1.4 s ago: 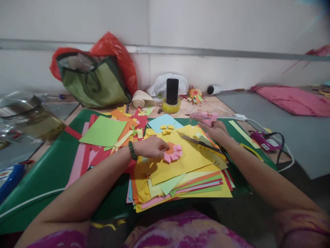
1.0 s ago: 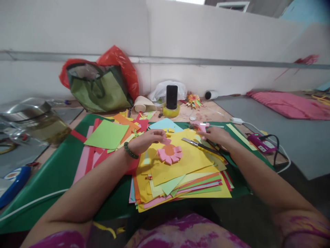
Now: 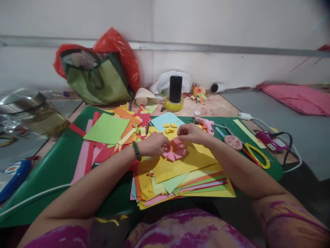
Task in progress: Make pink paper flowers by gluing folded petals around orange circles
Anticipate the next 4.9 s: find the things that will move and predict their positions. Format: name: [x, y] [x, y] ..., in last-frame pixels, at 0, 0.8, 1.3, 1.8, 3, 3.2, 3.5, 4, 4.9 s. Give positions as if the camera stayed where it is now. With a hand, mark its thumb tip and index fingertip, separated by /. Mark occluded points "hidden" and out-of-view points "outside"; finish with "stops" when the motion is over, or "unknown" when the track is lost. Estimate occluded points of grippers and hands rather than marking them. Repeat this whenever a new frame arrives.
left hand: [164, 148]/[168, 152] [169, 147]/[176, 148] [172, 150]/[175, 150] [167, 147]/[173, 145] [166, 149]/[168, 150] [167, 148]/[167, 151] [167, 150]/[167, 152] [165, 148]/[167, 151] [162, 137]/[167, 136]
right hand: [178, 138]/[179, 137] [179, 139]/[178, 140] [178, 139]/[177, 139] [179, 141]/[175, 138] [177, 140]/[174, 133] [177, 142]/[174, 133] [176, 143]/[174, 131] [180, 133]/[177, 129] [187, 120]/[183, 116]

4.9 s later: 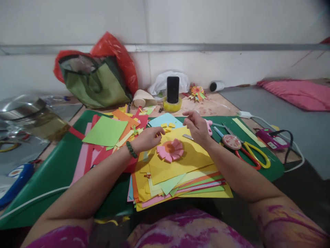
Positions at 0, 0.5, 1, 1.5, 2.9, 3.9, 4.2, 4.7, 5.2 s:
pink paper flower with orange center: [170, 149] [172, 149] [169, 150] [170, 150] [173, 138] [174, 154] [174, 155] [173, 155] [173, 150]
left hand: [160, 139]/[165, 137] [164, 142]/[167, 140] [168, 145]/[167, 143] [171, 146]/[167, 146] [172, 138]/[170, 137] [170, 149]/[166, 150] [170, 149]/[167, 150] [169, 149]/[166, 150] [171, 147]/[169, 148]
right hand: [183, 121]/[180, 117] [174, 132]/[173, 131] [171, 138]/[167, 129] [173, 141]/[168, 130] [175, 132]/[173, 117] [174, 141]/[167, 128] [172, 141]/[167, 126] [171, 141]/[166, 125] [170, 140]/[168, 124]

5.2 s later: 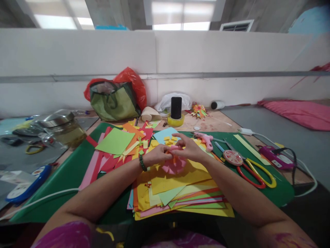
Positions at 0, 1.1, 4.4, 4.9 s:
pink paper flower with orange center: [174, 161] [149, 120] hidden [158, 167]
left hand: [172, 158]/[171, 159] [150, 124]/[146, 122] [205, 182]/[204, 194] [240, 244]/outside
right hand: [172, 150]/[171, 136] [189, 126]/[191, 119] unknown

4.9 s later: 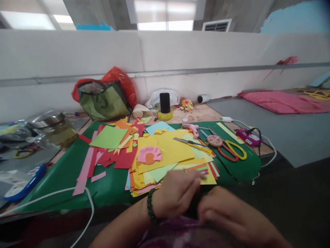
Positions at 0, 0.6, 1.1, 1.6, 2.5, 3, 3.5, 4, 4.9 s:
left hand: [202, 182]/[203, 195] [192, 170]/[195, 187] [197, 187]/[213, 174] [224, 229]/[228, 204] [220, 213]/[216, 218] [224, 221]/[228, 211] [217, 221]/[213, 210] [227, 223]/[222, 229] [148, 150]/[142, 144]
right hand: [202, 203]/[199, 214] [193, 179]/[191, 170] [210, 171]/[208, 173] [295, 204]/[305, 193] outside [204, 177]/[202, 169] [290, 202]/[270, 205] [252, 209]/[218, 197] [204, 181]/[201, 175]

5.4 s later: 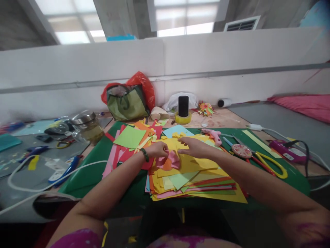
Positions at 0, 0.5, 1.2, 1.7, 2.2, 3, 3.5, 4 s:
pink hot glue gun: [213, 135] [213, 135] [213, 135] [214, 131] [199, 139] [190, 149] [201, 140] [202, 146]
pink paper flower with orange center: [168, 161] [169, 151] [173, 154] [173, 152] [172, 153] [171, 153] [169, 154] [173, 154]
left hand: [166, 156]/[166, 153] [169, 148]/[170, 139] [170, 154]/[170, 138] [174, 165]/[170, 166] [172, 172]/[173, 166] [173, 173]/[173, 167] [164, 145]/[166, 150] [171, 161]/[171, 166]
right hand: [177, 151]/[177, 141] [176, 150]/[171, 138] [212, 127]/[219, 134] [216, 136]/[221, 139] [195, 146]/[202, 151] [187, 156]/[198, 160] [195, 147]/[196, 148] [196, 153]/[196, 154]

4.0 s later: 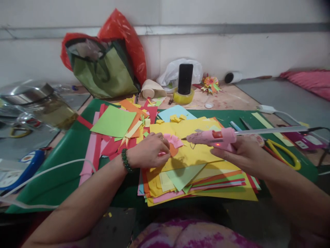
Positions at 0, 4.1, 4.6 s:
pink hot glue gun: [214, 138] [232, 106] [221, 112]
left hand: [170, 155]/[169, 160] [167, 163]/[162, 164] [168, 163]/[160, 164]
right hand: [208, 150]/[205, 148] [223, 110]/[227, 119] [219, 126]/[230, 131]

